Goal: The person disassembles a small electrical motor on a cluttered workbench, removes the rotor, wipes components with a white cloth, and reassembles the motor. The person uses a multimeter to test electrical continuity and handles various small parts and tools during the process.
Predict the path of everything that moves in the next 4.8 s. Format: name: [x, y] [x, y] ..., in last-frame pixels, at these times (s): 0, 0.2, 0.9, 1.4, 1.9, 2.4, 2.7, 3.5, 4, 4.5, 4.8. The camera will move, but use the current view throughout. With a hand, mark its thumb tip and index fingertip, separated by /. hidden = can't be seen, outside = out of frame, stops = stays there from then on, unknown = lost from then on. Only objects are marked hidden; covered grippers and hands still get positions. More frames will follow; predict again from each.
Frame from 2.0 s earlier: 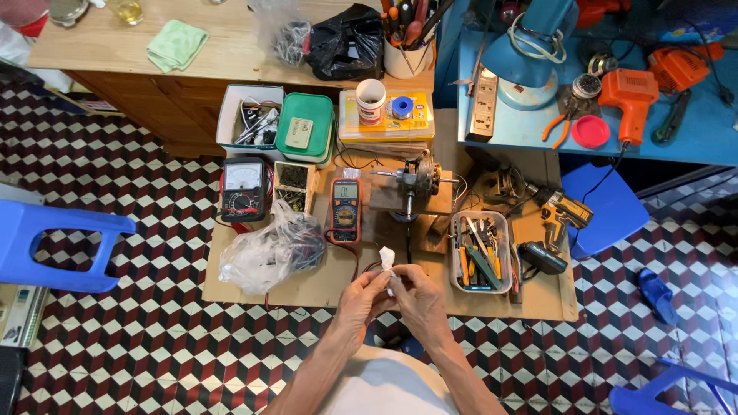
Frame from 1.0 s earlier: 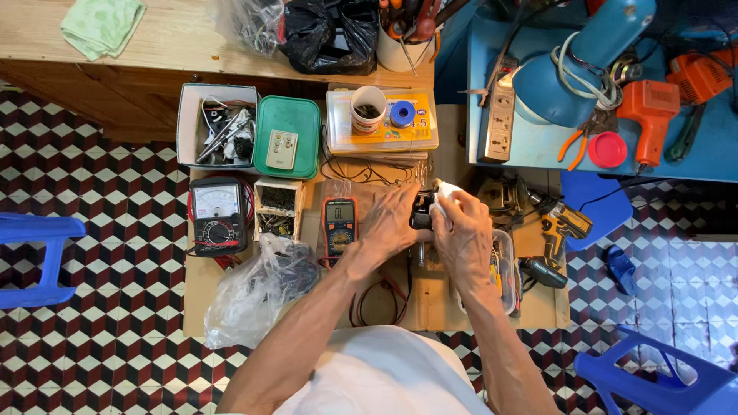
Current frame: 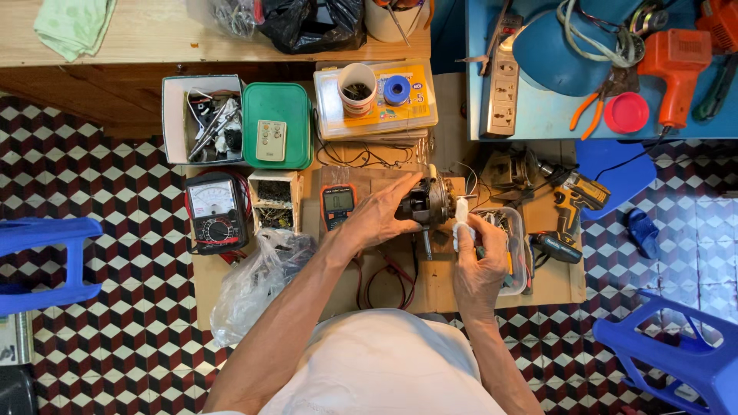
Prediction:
white cloth: [461, 216] [457, 224] [455, 220] [452, 223] [453, 224] [455, 228] [456, 229] [461, 248] [485, 270] [457, 294] [436, 290]
left hand: [416, 230]/[418, 171] [418, 232]/[412, 178] [438, 211]/[404, 179] [439, 209]/[411, 181] [437, 209]/[412, 181] [441, 208]/[412, 183] [442, 207]/[412, 182] [440, 210]/[410, 184] [442, 234]/[402, 181] [390, 225]/[383, 211] [380, 224]/[356, 208]
right hand: [461, 229]/[469, 218] [459, 234]/[466, 224] [463, 221]/[463, 217] [457, 216]/[456, 221] [434, 233]/[441, 226] [433, 235]/[439, 229] [433, 237]/[439, 232] [482, 258]/[484, 246] [500, 262]/[496, 251] [443, 261]/[440, 266] [429, 261]/[420, 271]

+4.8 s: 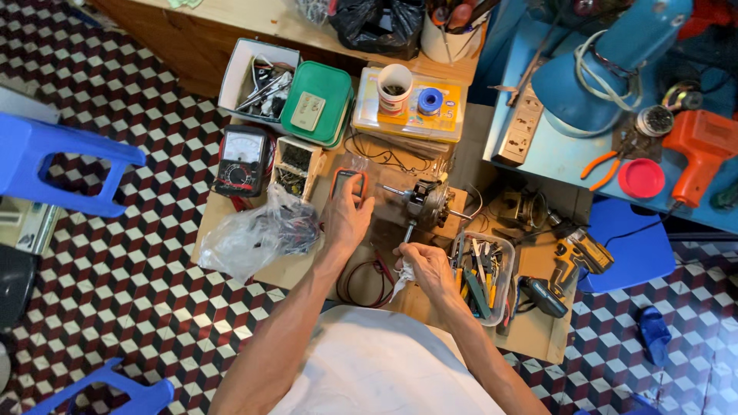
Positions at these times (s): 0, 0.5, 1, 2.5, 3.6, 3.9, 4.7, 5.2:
white cloth: [404, 277] [442, 278] [452, 246] [451, 242] [458, 250] stops
left hand: [374, 200]/[359, 180] [385, 193]/[390, 196] [394, 192]/[400, 201] [404, 192]/[401, 199] [423, 206]/[418, 207] [423, 206]/[418, 208] [427, 212]/[420, 205] [429, 211]/[423, 205]
right hand: [405, 246]/[397, 256] [450, 241]/[437, 252] [469, 218]/[463, 216] [472, 218]/[461, 220] [474, 221]/[458, 229] stops

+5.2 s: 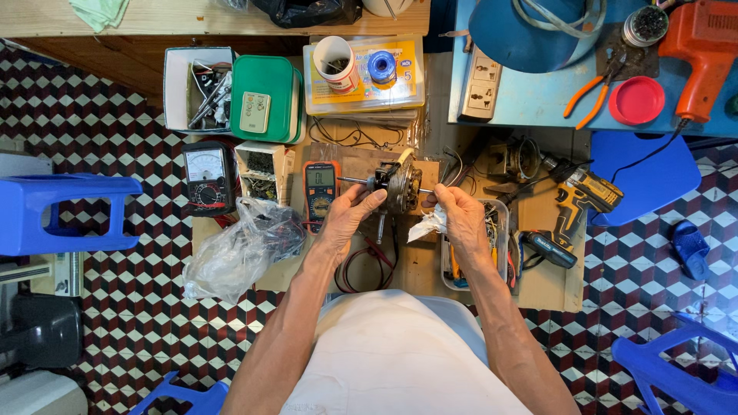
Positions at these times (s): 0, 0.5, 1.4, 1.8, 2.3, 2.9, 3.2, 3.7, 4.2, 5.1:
white cloth: [429, 224] [428, 223] [424, 219] [431, 217] [440, 215] hidden hidden hidden [496, 258] [460, 296]
metal motor housing with stator: [398, 187] [396, 186] [397, 185] [398, 186] [392, 182] [395, 185] [394, 188] [393, 189] [383, 193] [385, 199]
rotor with steel shaft: [400, 188] [399, 187] [399, 185] [403, 186] [419, 184] [421, 189] [423, 191] [461, 189] [479, 234] [320, 217]
left hand: [383, 195]/[382, 187] [382, 194]/[381, 186] [377, 193]/[376, 184] [377, 194]/[379, 185] [375, 193]/[376, 186] [376, 195]/[376, 186] [376, 197]/[377, 187] [377, 199]/[375, 184] [363, 206]/[353, 190] [303, 218]/[326, 205]
right hand: [440, 188]/[427, 202] [438, 188]/[427, 198] [440, 186]/[428, 193] [449, 187]/[438, 193] [458, 186]/[446, 193] [417, 208]/[423, 174] [419, 211]/[423, 177] [453, 212]/[461, 182] [470, 258]/[484, 223] [482, 264]/[468, 268]

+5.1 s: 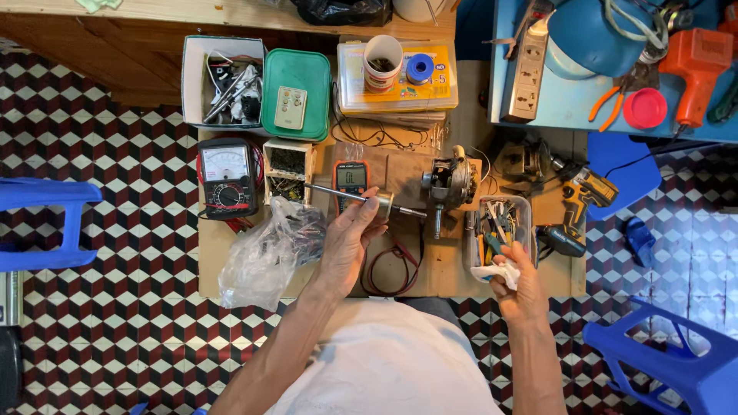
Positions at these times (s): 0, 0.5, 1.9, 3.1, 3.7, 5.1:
white cloth: [498, 273] [422, 259] [474, 220] [504, 234] [508, 224] [507, 228]
metal motor housing with stator: [450, 183] [443, 178] [463, 166] [536, 165] [524, 149] [517, 153]
rotor with steel shaft: [379, 204] [367, 189] [378, 178] [460, 167] [450, 160] [443, 169]
left hand: [369, 205]/[378, 192] [362, 192]/[366, 182] [369, 176]/[376, 173] [454, 155]/[452, 162] [443, 148]/[440, 157] [437, 157]/[433, 166]
right hand: [519, 243]/[503, 248] [426, 220]/[428, 223] [456, 197]/[472, 158] [535, 203]/[505, 174] [520, 204]/[487, 171] [517, 202]/[484, 180]

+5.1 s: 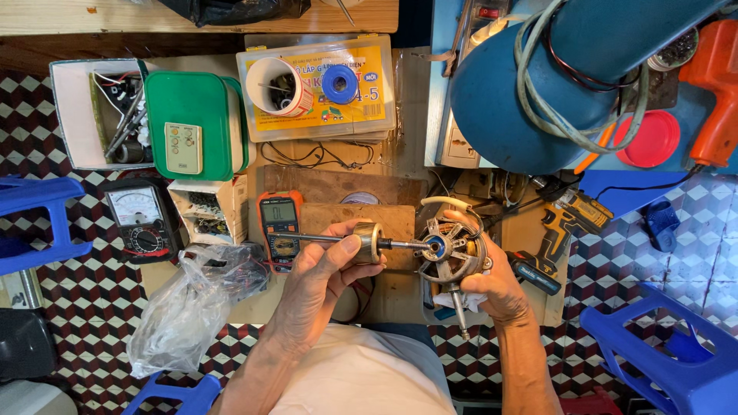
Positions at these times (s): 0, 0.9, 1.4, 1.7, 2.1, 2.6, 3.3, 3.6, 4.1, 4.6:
white cloth: [457, 301] [452, 305] [451, 305] [450, 305] [451, 304] [452, 303] [465, 289] [456, 294] [431, 332] [414, 344]
metal motor housing with stator: [451, 249] [459, 257] [452, 257] [450, 259] [450, 253] [447, 252] [440, 246] [431, 247] [419, 265] [414, 283]
rotor with steel shaft: [367, 242] [369, 245] [369, 248] [370, 249] [374, 251] [377, 249] [369, 242] [377, 243] [391, 233] [385, 249]
left hand: [348, 241]/[363, 226] [352, 243]/[368, 229] [352, 247]/[368, 231] [352, 248]/[368, 232] [359, 256]/[369, 231] [372, 264]/[368, 232] [367, 254]/[361, 224] [374, 249]/[370, 226] [385, 237]/[395, 209] [386, 249]/[393, 219]
right hand: [465, 283]/[448, 216] [485, 294]/[452, 224] [470, 297]/[447, 220] [467, 300]/[444, 217] [459, 294]/[446, 214] [452, 290]/[446, 214] [431, 286]/[447, 212] [422, 285]/[439, 213] [429, 280]/[421, 248] [425, 290]/[417, 264]

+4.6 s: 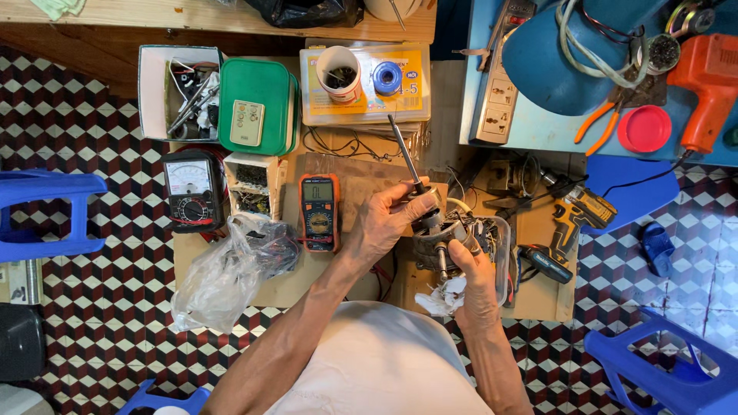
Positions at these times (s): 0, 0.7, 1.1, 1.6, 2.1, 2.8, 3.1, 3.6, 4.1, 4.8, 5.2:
left hand: [429, 199]/[430, 184] [387, 162]/[398, 154] [387, 162]/[399, 158] stops
right hand: [456, 245]/[446, 231] [456, 253]/[441, 238] [460, 252]/[442, 242] [462, 251]/[444, 241] [470, 248]/[453, 246] [467, 253]/[453, 239] [470, 251]/[454, 239] stops

